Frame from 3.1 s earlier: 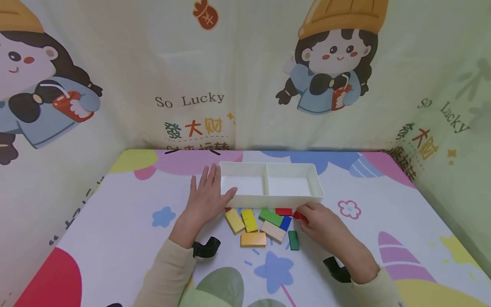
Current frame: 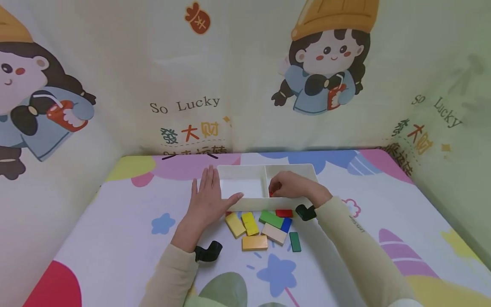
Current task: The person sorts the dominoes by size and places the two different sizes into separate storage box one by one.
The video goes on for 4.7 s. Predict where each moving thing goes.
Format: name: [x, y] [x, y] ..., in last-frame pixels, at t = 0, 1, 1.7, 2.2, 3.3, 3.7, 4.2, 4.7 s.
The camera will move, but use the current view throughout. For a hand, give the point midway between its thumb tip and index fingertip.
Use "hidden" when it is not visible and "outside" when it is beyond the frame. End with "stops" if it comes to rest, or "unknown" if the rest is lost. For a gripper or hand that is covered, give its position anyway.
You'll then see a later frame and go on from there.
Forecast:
small blue domino: [286, 225] [286, 225] [286, 225] [286, 225] [290, 225] [302, 226] stops
right hand: [271, 198] [281, 191] [294, 208] [284, 229] [292, 229] [303, 230] [298, 228] [299, 228]

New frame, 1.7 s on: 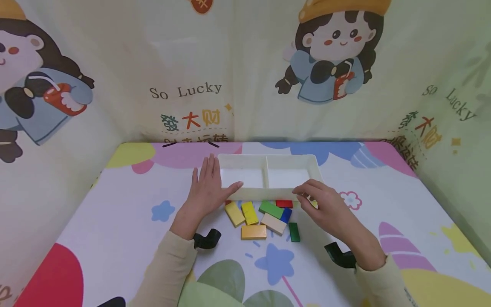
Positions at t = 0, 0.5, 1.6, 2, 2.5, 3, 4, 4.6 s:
small blue domino: [286, 215] [286, 215] [290, 217] [303, 219] [301, 217] [302, 216] [295, 181] [279, 173]
right hand: [296, 200] [285, 221] [293, 221] [304, 223] [299, 221] [300, 220] [291, 186] [276, 176]

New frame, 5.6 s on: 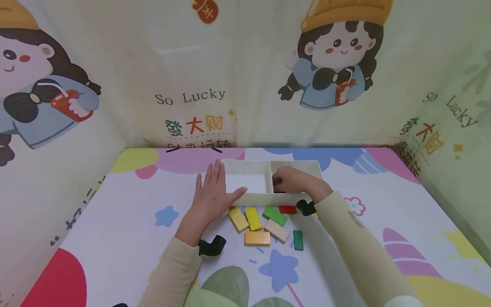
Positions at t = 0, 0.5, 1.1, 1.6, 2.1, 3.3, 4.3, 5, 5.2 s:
right hand: [270, 190] [272, 192] [273, 191] [273, 191] [279, 187] [292, 205] [288, 219] stops

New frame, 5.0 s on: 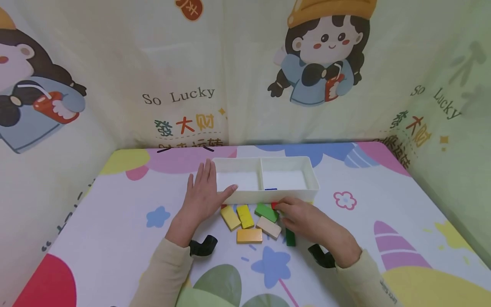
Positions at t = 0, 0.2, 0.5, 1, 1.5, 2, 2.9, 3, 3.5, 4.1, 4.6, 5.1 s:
small red domino: [275, 206] [276, 205] [280, 205] [285, 208] [286, 213] [285, 215] [286, 215] [286, 215] [287, 211] [288, 195] [280, 180] [272, 176]
right hand: [279, 218] [276, 216] [275, 215] [283, 220] [285, 218] [283, 221] [284, 219] [284, 220] [283, 219] [287, 199] [280, 183] [269, 182]

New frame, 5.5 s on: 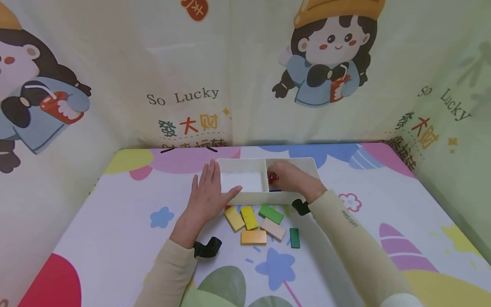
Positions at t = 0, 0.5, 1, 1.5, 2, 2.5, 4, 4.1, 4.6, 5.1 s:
small dark green domino: [295, 238] [295, 238] [295, 238] [295, 238] [295, 238] [295, 238] [302, 226] [301, 226] [300, 221] [300, 221]
right hand: [268, 184] [268, 185] [271, 182] [281, 185] [289, 207] [287, 230] [298, 232] [297, 230] [301, 223] [299, 225]

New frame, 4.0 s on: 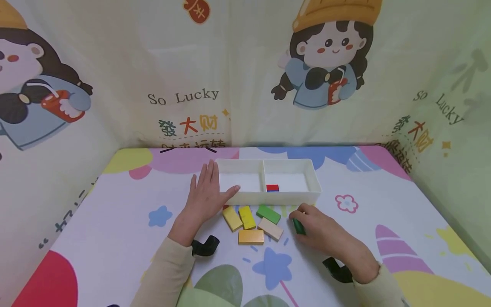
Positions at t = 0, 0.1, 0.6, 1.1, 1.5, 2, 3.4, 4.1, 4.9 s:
small dark green domino: [298, 226] [298, 226] [297, 221] [297, 221] [298, 222] [299, 221] [298, 198] [286, 178] [272, 176]
right hand: [295, 232] [294, 230] [297, 223] [296, 225] [295, 227] [297, 226] [294, 202] [283, 183] [269, 181]

